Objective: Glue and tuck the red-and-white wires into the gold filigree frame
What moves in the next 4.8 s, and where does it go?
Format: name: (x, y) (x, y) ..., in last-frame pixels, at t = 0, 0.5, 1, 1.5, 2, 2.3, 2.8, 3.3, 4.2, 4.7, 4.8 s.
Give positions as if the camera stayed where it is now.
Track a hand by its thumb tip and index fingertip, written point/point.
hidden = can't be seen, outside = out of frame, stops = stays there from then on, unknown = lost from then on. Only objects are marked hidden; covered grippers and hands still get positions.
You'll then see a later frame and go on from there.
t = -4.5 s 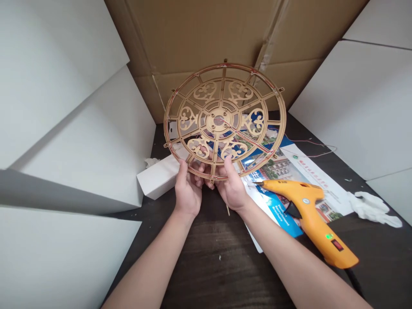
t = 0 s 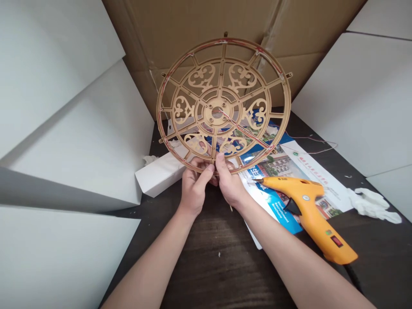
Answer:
gold filigree wheel frame with wires: (218, 112) (217, 120) (221, 119) (226, 113) (220, 119) (217, 123) (218, 117) stops
left hand: (213, 166)/(211, 166) (202, 161)/(199, 161) (200, 158)/(207, 154) (208, 164)/(210, 160) (210, 166)/(208, 164) (206, 168)/(205, 165) (208, 167)/(206, 162) (216, 169)/(206, 164) (214, 169)/(204, 171) stops
right hand: (216, 152)/(198, 153) (231, 148)/(206, 162) (223, 149)/(206, 167) (220, 152)/(212, 175) (222, 150)/(207, 168) (233, 147)/(205, 155) (224, 150)/(202, 152) (223, 150)/(203, 148) (220, 151)/(202, 149) (220, 152)/(199, 152) (220, 153)/(199, 153)

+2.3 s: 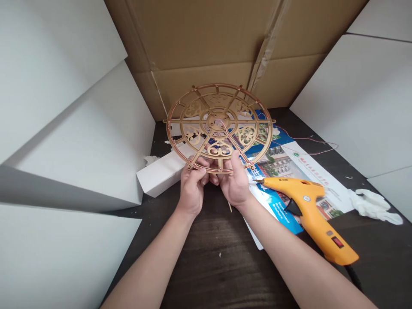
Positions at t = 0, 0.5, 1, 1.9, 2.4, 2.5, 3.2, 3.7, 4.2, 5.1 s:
gold filigree wheel frame with wires: (218, 124) (219, 117) (221, 116) (219, 115) (219, 115) (219, 115) (218, 115) (220, 114) stops
left hand: (207, 169)/(206, 165) (209, 167)/(207, 162) (218, 169)/(207, 164) (215, 170)/(205, 171) (215, 172)/(205, 172) (214, 172)/(205, 171) (215, 170)/(204, 172) (213, 168)/(205, 170) (217, 170)/(205, 170) (216, 171)/(205, 171)
right hand: (234, 148)/(206, 156) (225, 150)/(203, 153) (224, 150)/(204, 148) (221, 151)/(203, 149) stops

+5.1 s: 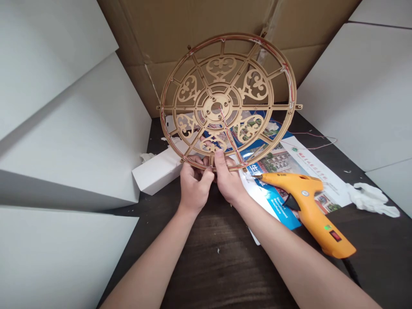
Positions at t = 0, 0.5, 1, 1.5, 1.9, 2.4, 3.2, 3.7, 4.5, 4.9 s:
gold filigree wheel frame with wires: (217, 107) (216, 106) (216, 105) (212, 110) (209, 112) (207, 115) (189, 114) (205, 103) (202, 104) (207, 103)
left hand: (213, 168)/(202, 168) (213, 167)/(203, 168) (214, 166)/(201, 167) (203, 160)/(205, 167) (203, 159)/(205, 162) (205, 158)/(205, 157) (190, 151)/(194, 156) (192, 151)/(199, 144) stops
right hand: (216, 149)/(198, 152) (213, 151)/(199, 164) (215, 152)/(196, 155) unknown

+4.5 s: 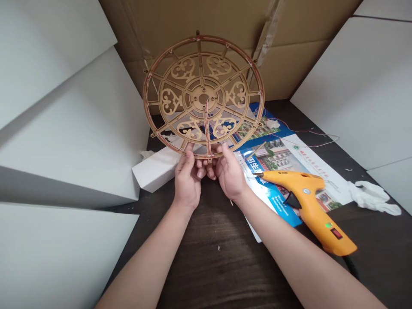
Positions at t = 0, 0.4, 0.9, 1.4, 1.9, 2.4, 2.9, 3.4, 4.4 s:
left hand: (193, 148)/(197, 140) (192, 149)/(199, 142) (205, 158)/(199, 146) (207, 159)/(198, 144) (209, 161)/(201, 150) (211, 159)/(202, 152) (214, 162)/(211, 155) (216, 161)/(212, 157) (215, 162)/(213, 159)
right hand: (223, 142)/(207, 157) (213, 150)/(209, 156) (210, 151)/(207, 160) (210, 150)/(206, 159) (229, 137)/(212, 149) (226, 138)/(212, 140) (228, 137)/(210, 140) stops

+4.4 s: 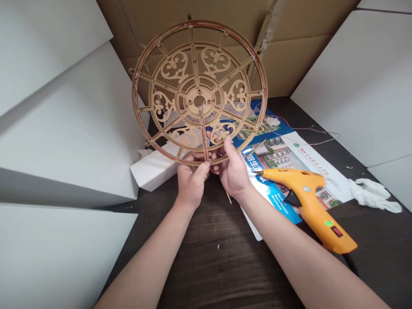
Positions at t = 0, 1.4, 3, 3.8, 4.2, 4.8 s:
gold filigree wheel frame with wires: (200, 101) (190, 108) (189, 114) (196, 117) (203, 109) (205, 102)
left hand: (214, 160)/(212, 157) (205, 153)/(207, 152) unknown
right hand: (227, 135)/(208, 139) (218, 141)/(202, 145) (218, 145)/(207, 153) (231, 134)/(208, 134) (228, 134)/(207, 138) (226, 136)/(208, 141)

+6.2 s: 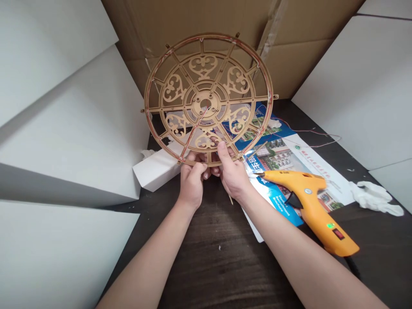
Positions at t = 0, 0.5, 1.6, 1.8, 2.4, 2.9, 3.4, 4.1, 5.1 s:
gold filigree wheel frame with wires: (205, 105) (204, 106) (206, 105) (206, 106) (206, 108) (201, 109) (205, 115) (221, 103) (219, 103)
left hand: (209, 164)/(209, 159) (209, 169)/(208, 158) (208, 163)/(205, 155) (209, 163)/(206, 155) (212, 165)/(211, 157) (204, 165)/(204, 150) (199, 157)/(205, 156) (208, 157)/(205, 149) (210, 161)/(208, 155)
right hand: (219, 142)/(207, 146) (214, 154)/(213, 159) (206, 157)/(207, 155) (206, 156)/(207, 157) (219, 148)/(215, 154) (224, 150)/(212, 148) (212, 156)/(209, 155) (206, 156)/(203, 152) (220, 144)/(203, 143)

